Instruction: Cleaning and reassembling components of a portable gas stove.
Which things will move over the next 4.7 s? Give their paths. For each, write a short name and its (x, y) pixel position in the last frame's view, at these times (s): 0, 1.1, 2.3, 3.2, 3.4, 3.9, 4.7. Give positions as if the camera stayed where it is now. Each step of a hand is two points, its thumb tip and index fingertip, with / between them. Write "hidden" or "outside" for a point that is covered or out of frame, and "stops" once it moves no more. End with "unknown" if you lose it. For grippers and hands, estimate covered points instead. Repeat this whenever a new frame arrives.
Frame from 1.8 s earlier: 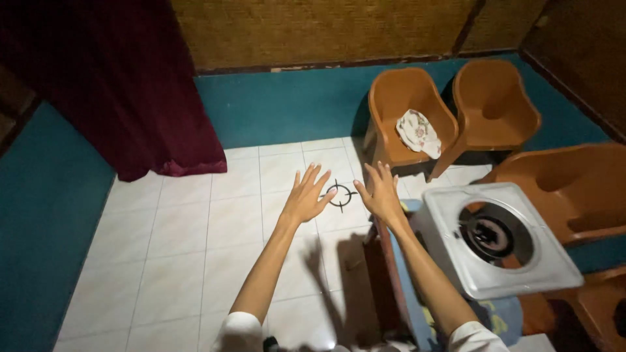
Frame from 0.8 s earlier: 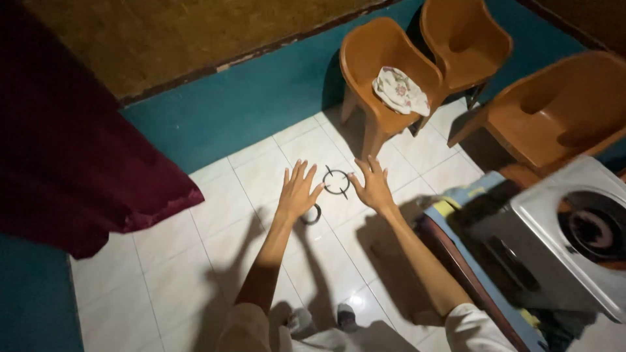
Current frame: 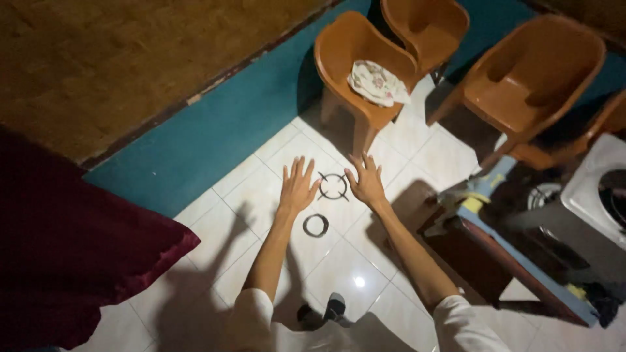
perforated metal burner ring: (315, 226) (315, 226) (341, 177) (546, 145) (598, 137) outside outside
left hand: (320, 180)/(311, 160) (311, 192)/(309, 185) (337, 190)/(337, 184) (526, 170)/(536, 171) (575, 167)/(580, 166) outside outside
right hand: (345, 170)/(351, 154) (322, 191)/(324, 184) (356, 174)/(358, 171) (594, 168)/(582, 167) outside (573, 242)/(593, 232) (556, 230)/(577, 216)

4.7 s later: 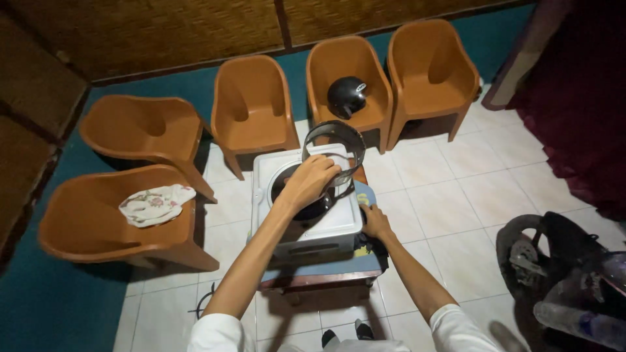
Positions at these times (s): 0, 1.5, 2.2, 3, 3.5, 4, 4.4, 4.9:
perforated metal burner ring: (334, 152) (310, 154) (289, 158) (297, 166) (298, 177) (303, 188) (305, 188) (295, 180)
dark grey cleaning cloth: (375, 245) (378, 200) (314, 157) (323, 156) (320, 162) (331, 179) (336, 183) (316, 168)
left hand: (332, 178)/(337, 172) (313, 173)/(312, 167) (299, 162)/(296, 147) (308, 155)/(297, 156) (311, 156)/(294, 169) (310, 166)/(295, 173) (302, 158)/(291, 172) (291, 135)/(286, 158)
right hand: (360, 227)/(361, 204) (378, 190)/(383, 179) (324, 153)/(342, 113) (334, 149)/(331, 129) (332, 159)/(328, 136) (336, 172)/(329, 129) (341, 175)/(333, 146) (328, 161)/(325, 126)

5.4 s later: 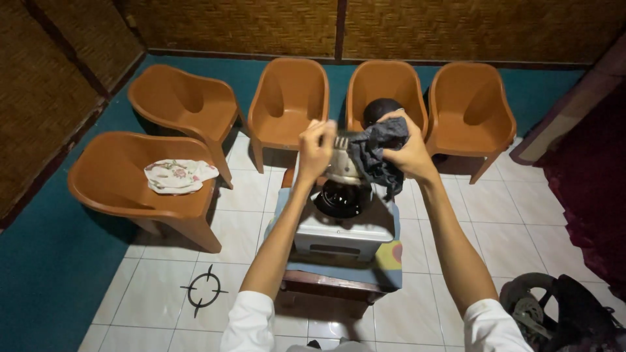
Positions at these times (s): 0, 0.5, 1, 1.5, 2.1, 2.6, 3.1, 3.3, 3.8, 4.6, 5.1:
dark grey cleaning cloth: (379, 154) (384, 154) (378, 155) (385, 154) (390, 154) (379, 149) (380, 156) (380, 152) (384, 152) (383, 151) (398, 155)
left hand: (334, 124)/(331, 137) (335, 133)/(324, 148) (355, 134)/(348, 143) (333, 130)/(335, 146) (335, 124)/(324, 146) (355, 127)/(343, 143) (349, 134)/(342, 146) (360, 128)/(347, 143) (351, 131)/(344, 142) (357, 129)/(352, 133) (345, 127)/(332, 145)
right hand: (380, 150)/(381, 124) (385, 145)/(390, 120) (380, 150)/(381, 125) (385, 146)/(386, 123) (386, 138)/(392, 118) (380, 146)/(384, 120) (383, 143)/(387, 123) (380, 144)/(385, 121) (381, 141)/(389, 119) (381, 141)/(391, 119) (392, 136)/(398, 121)

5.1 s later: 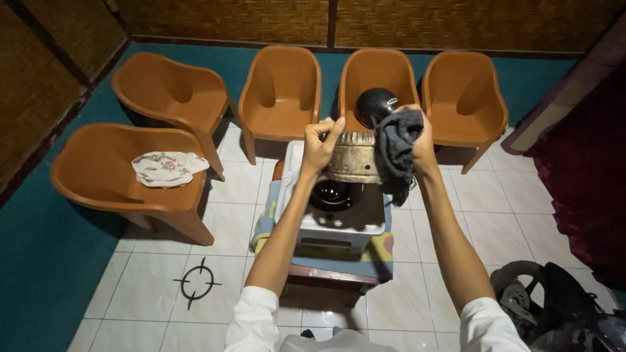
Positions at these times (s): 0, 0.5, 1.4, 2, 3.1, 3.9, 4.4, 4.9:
perforated metal burner ring: (352, 157) (351, 157) (346, 161) (341, 146) (344, 145) (341, 140) (349, 149) (350, 145)
dark grey cleaning cloth: (397, 150) (390, 146) (391, 154) (384, 141) (385, 141) (383, 144) (396, 151) (388, 156)
left hand: (343, 121)/(330, 139) (349, 117)/(337, 141) (329, 123)/(334, 133) (340, 147)/(330, 131) (339, 148)/(336, 141) (331, 146)/(333, 137) (341, 157)/(334, 136) (323, 153)/(336, 143)
right hand: (391, 130)/(396, 115) (386, 137)/(395, 111) (384, 138)/(387, 123) (385, 137)/(397, 117) (387, 139)/(404, 114) (391, 137)/(402, 120) (395, 139)/(403, 122) (390, 139)/(386, 132)

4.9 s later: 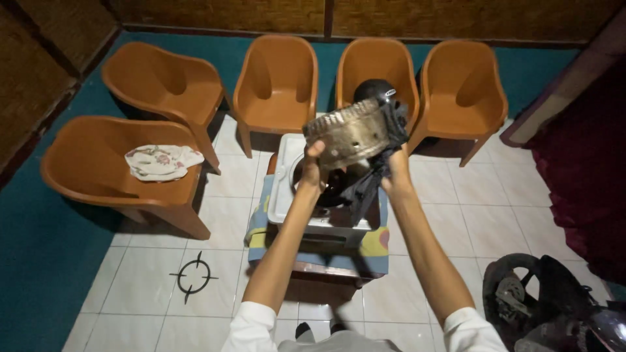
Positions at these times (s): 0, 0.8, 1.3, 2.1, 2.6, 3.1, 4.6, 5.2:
perforated metal burner ring: (346, 135) (335, 121) (329, 126) (344, 131) (352, 136) (342, 132) (350, 138) (328, 147)
dark grey cleaning cloth: (385, 147) (380, 136) (373, 129) (335, 182) (338, 178) (337, 167) (338, 172) (333, 185)
left hand: (319, 143)/(332, 133) (314, 131)/(323, 125) (306, 135)/(323, 134) (326, 143)/(330, 140) (316, 144)/(329, 138) (310, 139)/(335, 135) (313, 143)/(333, 142) (303, 162)/(327, 156)
right hand: (388, 129)/(383, 122) (383, 130)/(397, 115) (372, 126)/(376, 119) (330, 151)/(331, 138) (338, 159)/(342, 151) (336, 163)/(336, 144) (342, 155)/(344, 143) (326, 169)/(317, 160)

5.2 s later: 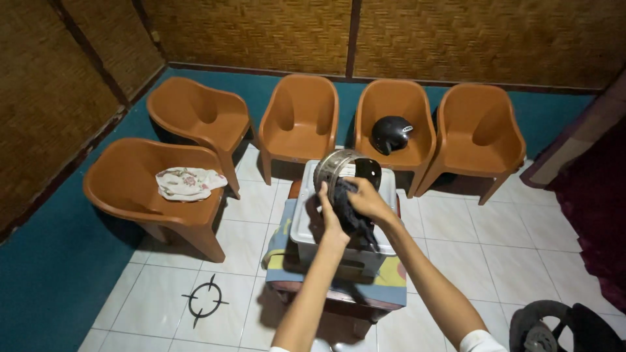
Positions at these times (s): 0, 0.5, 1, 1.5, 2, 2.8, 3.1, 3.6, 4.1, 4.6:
perforated metal burner ring: (347, 174) (349, 169) (364, 167) (346, 169) (307, 163) (310, 171) (311, 172) (311, 176) (291, 177) (329, 184)
dark grey cleaning cloth: (350, 210) (351, 205) (363, 205) (348, 208) (377, 193) (374, 232) (378, 229) (388, 233) (391, 229) (429, 236)
left hand: (323, 186)/(345, 183) (321, 189)/(344, 180) (341, 183)/(355, 184) (319, 174)/(341, 172) (285, 171)/(300, 170) (288, 178)/(303, 173) (290, 178)/(306, 174) (288, 181)/(306, 176) (263, 182)/(290, 178) (311, 190)/(318, 183)
right hand: (344, 194)/(336, 186) (347, 189)/(340, 187) (352, 180)/(353, 175) (345, 183)/(341, 178) (385, 185)/(379, 175) (371, 246)/(374, 223) (383, 237)/(382, 218) (390, 231)/(389, 215) (393, 223)/(393, 214) (444, 217)/(441, 216)

